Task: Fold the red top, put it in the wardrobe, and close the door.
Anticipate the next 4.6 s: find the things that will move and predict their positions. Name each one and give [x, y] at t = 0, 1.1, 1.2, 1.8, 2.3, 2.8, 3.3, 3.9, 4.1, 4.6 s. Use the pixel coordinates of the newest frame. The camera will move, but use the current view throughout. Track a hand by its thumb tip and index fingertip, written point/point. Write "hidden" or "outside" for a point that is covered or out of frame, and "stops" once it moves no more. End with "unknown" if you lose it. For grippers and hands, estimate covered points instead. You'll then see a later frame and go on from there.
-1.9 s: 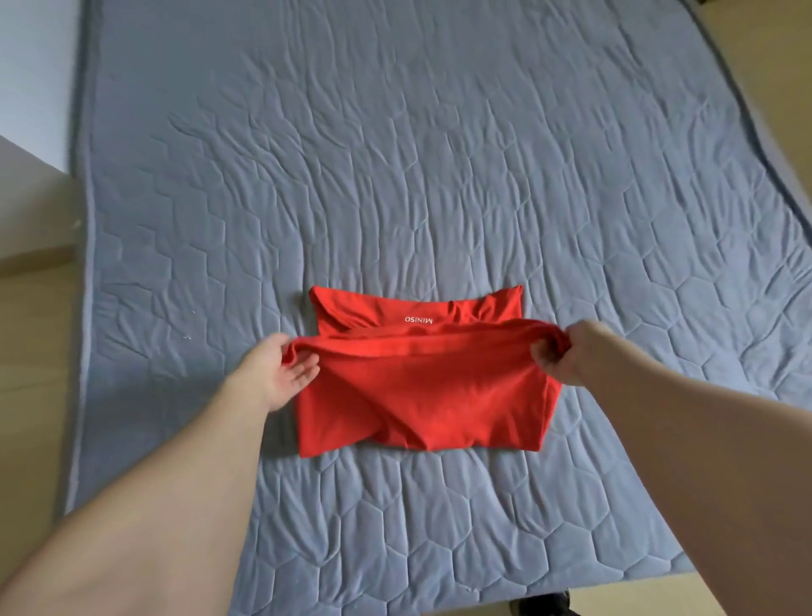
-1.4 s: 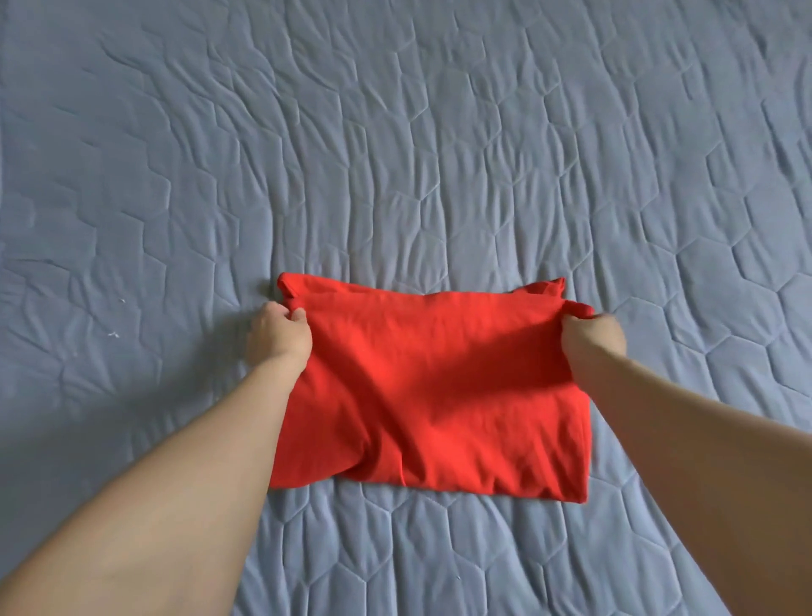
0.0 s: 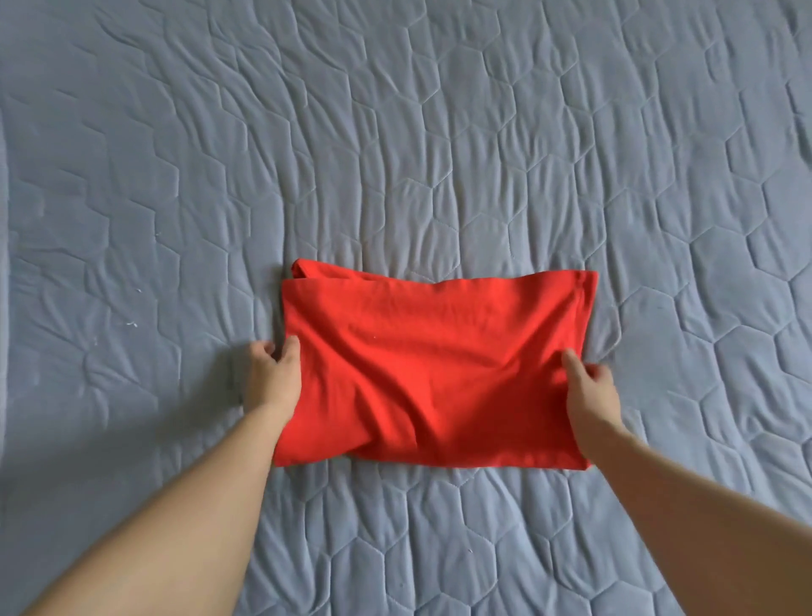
red top: [434, 371] [419, 369] [419, 367] [442, 368] [449, 372] [455, 379] [551, 387] [532, 388] [527, 389] [528, 393]
left hand: [292, 338]/[277, 349] [260, 263]/[261, 271] [257, 253]/[259, 261] [315, 268]/[299, 266] [320, 281]/[319, 285] [331, 288]/[327, 287] [591, 286]/[580, 299] [588, 292]/[570, 273] [598, 306]/[587, 285] [582, 308]/[566, 295]
right hand: [567, 346]/[571, 368] [458, 316]/[480, 275] [467, 313]/[489, 276] [394, 401]/[380, 354] [285, 450]/[334, 420] [332, 459]/[337, 463] [572, 472]/[578, 481] [582, 415]/[582, 413] [560, 377]/[586, 376] [541, 388]/[547, 400]

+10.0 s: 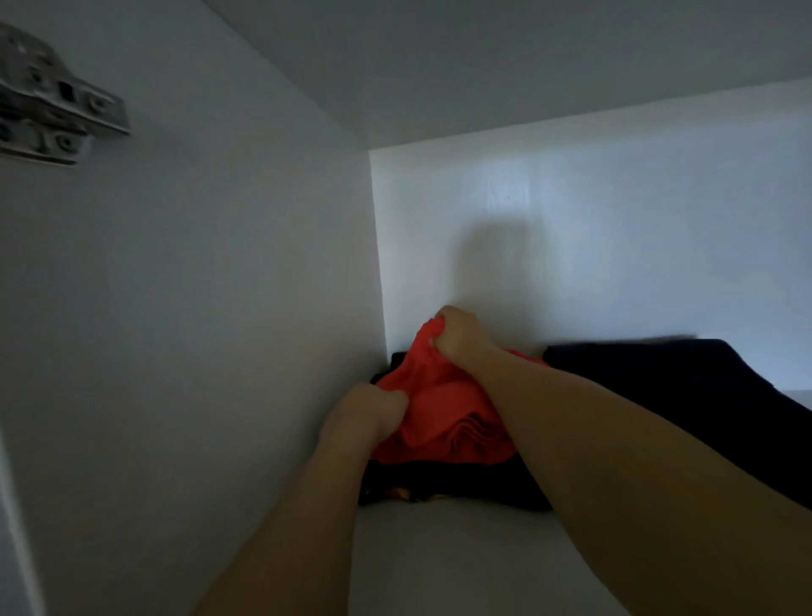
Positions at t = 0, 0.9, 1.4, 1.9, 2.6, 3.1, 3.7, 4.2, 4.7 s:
red top: [444, 406] [445, 416] [518, 473] [518, 473] [518, 473] [518, 473] hidden hidden hidden
white wardrobe door: [13, 559] [13, 559] [13, 559] [13, 559] outside outside outside [426, 610] hidden
left hand: [398, 392]/[382, 402] [375, 413]/[347, 389] unknown
right hand: [432, 339]/[439, 324] [471, 396]/[467, 362] unknown

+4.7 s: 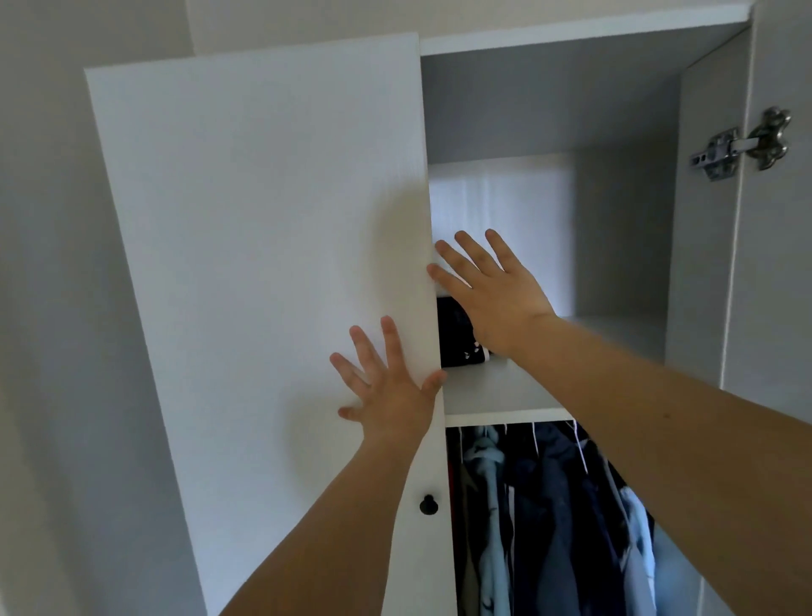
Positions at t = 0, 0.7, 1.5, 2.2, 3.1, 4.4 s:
white wardrobe door: [277, 330] [290, 360] stops
white wardrobe door: [771, 292] [771, 292] outside outside [618, 348] [590, 327]
left hand: [443, 365]/[382, 320] outside unknown
right hand: [472, 311]/[434, 252] outside unknown

